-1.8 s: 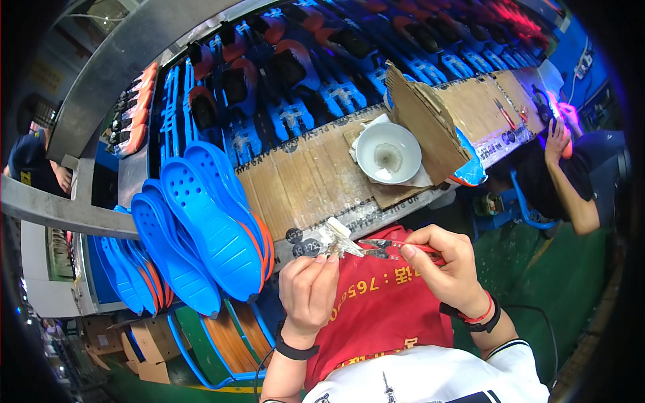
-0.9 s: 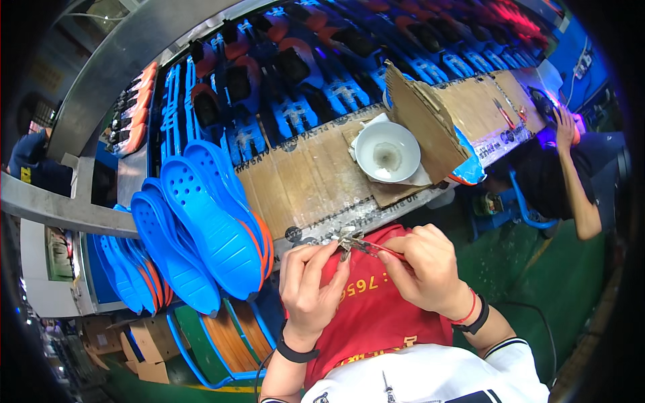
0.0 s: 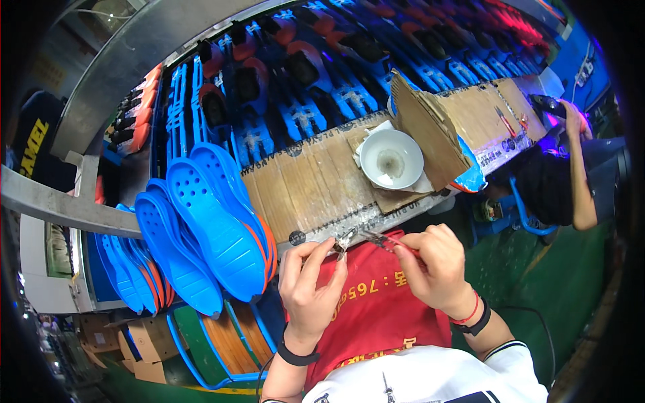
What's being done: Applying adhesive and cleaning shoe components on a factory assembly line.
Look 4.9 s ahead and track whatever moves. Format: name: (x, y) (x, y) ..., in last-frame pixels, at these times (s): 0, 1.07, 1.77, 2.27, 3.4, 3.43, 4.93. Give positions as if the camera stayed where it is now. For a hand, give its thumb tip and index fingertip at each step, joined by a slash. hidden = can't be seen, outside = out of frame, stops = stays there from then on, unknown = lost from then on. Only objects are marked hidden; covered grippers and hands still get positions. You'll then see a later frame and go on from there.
red-handled pliers: (385, 242) (410, 195) (466, 135) stops
metal clip with white swab: (344, 240) (348, 225) (366, 219) (362, 220) (382, 162) (382, 162) (360, 185)
blue shoe sole: (218, 230) (218, 230) (218, 230) (218, 230) (218, 230) (218, 230) (243, 140)
left hand: (338, 259)/(330, 243) (338, 246)/(333, 220) (356, 230)/(350, 208) (362, 240)/(352, 214) (226, 289)/(200, 272) (224, 290)/(201, 273) (315, 205)/(281, 185)
right hand: (398, 249)/(404, 246) (412, 199)/(423, 194) (477, 127)/(477, 122) (399, 232)/(377, 217) (399, 173)/(395, 165) (398, 173)/(394, 165) (376, 198)/(379, 184)

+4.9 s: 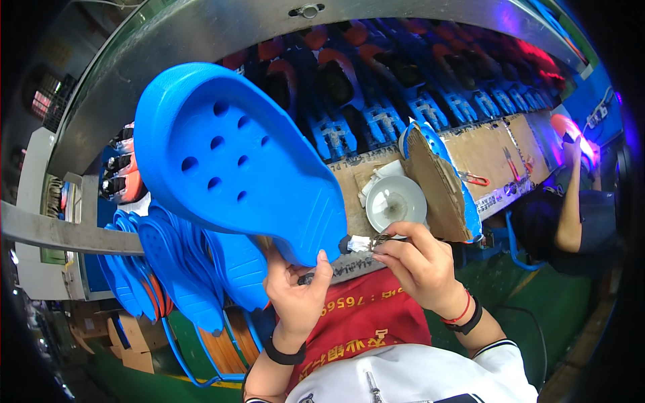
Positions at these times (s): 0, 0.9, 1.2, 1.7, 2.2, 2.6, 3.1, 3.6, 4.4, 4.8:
metal clip with white swab: (367, 243) (360, 246) (366, 240) (418, 234) (581, 242) (490, 245) (394, 221) (389, 208) (396, 214) (379, 254)
blue shoe sole: (252, 171) (256, 170) (261, 171) (302, 147) outside outside stops
blue shoe sole: (179, 272) (179, 272) (179, 272) (179, 272) (179, 272) (179, 272) (170, 263) (170, 265) (270, 202) (278, 178)
left hand: (322, 255)/(291, 231) (326, 262)/(290, 237) (328, 262)/(293, 237) (358, 241)/(308, 198) unknown
right hand: (379, 256)/(385, 247) (381, 258)/(376, 246) (383, 253)/(383, 242) (430, 253)/(440, 246) (583, 256)/(581, 255) (495, 259)/(506, 255) (398, 242)/(402, 235) (404, 220)/(402, 211) (408, 230)/(409, 220) (390, 265)/(396, 256)

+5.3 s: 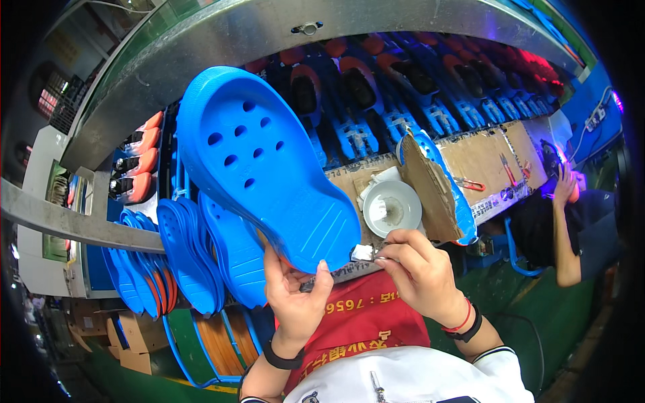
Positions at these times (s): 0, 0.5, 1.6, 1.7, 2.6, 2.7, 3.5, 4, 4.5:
metal clip with white swab: (369, 253) (376, 245) (564, 258) (563, 262) (389, 216) (385, 215) (383, 215) (368, 257) (363, 258)
blue shoe sole with orange trim: (237, 252) (237, 252) (237, 252) (237, 252) (237, 244) (235, 241) (261, 220) (282, 176) (286, 176)
left hand: (324, 265)/(271, 229) (327, 267)/(276, 232) (550, 100)/(521, 64) (568, 36)/(551, 24) (269, 304)/(212, 276) (259, 304)/(201, 278) (287, 282)/(265, 249) (332, 265)/(296, 232) (334, 266)/(298, 235)
right hand: (381, 262)/(386, 254) (389, 255)/(392, 246) (567, 272)/(564, 268) (566, 279)/(565, 274) (402, 230)/(402, 221) (399, 226)/(399, 218) (399, 233)/(397, 224) (379, 267)/(384, 261) (376, 265)/(380, 258)

